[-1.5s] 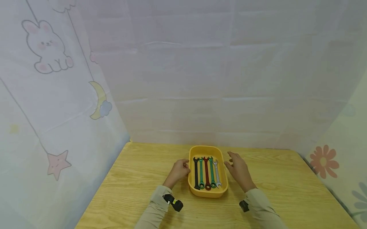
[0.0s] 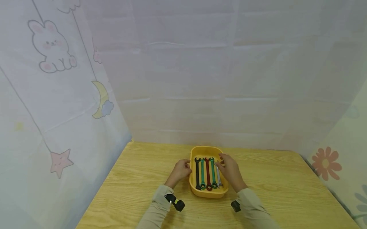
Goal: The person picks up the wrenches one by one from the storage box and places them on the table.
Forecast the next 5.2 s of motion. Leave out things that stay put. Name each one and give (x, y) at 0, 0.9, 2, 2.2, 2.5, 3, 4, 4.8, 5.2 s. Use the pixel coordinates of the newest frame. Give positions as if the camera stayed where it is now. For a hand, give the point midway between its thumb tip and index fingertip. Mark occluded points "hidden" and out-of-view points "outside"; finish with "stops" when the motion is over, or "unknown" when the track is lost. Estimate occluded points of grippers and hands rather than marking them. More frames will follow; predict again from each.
right hand: (221, 159) (212, 162) (204, 164) (203, 164) (202, 167) (200, 170) (201, 177) stops

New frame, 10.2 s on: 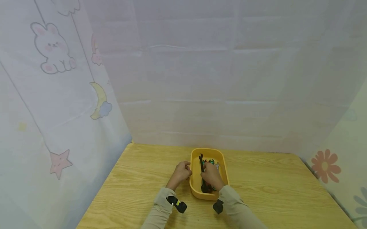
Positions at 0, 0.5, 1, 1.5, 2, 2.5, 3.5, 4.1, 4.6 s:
black wrench: (202, 171) (204, 171) (205, 171) (206, 170) (208, 170) (210, 170) (214, 168) (216, 168) (219, 168)
right hand: (206, 172) (208, 170) (207, 171) (209, 171) (211, 170) (213, 169) (217, 168) (219, 167) (221, 167)

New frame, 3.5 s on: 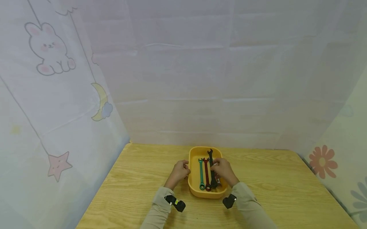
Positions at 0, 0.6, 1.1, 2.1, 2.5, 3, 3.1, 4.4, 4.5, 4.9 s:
black wrench: (212, 167) (214, 166) (217, 166) (221, 166) (224, 165) (227, 165) (227, 165) (232, 170) stops
right hand: (215, 167) (217, 165) (220, 166) (225, 166) (227, 164) (230, 164) (231, 165) (235, 169) stops

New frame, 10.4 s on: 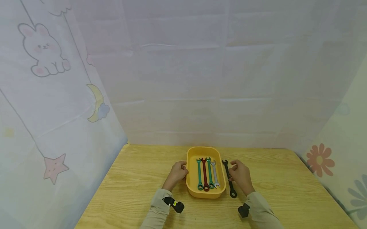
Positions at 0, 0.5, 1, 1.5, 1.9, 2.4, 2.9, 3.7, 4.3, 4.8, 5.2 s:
right hand: (234, 167) (235, 166) (234, 166) (234, 165) (233, 164) (231, 163) (229, 163) (224, 163) (220, 164) (217, 164) (216, 164)

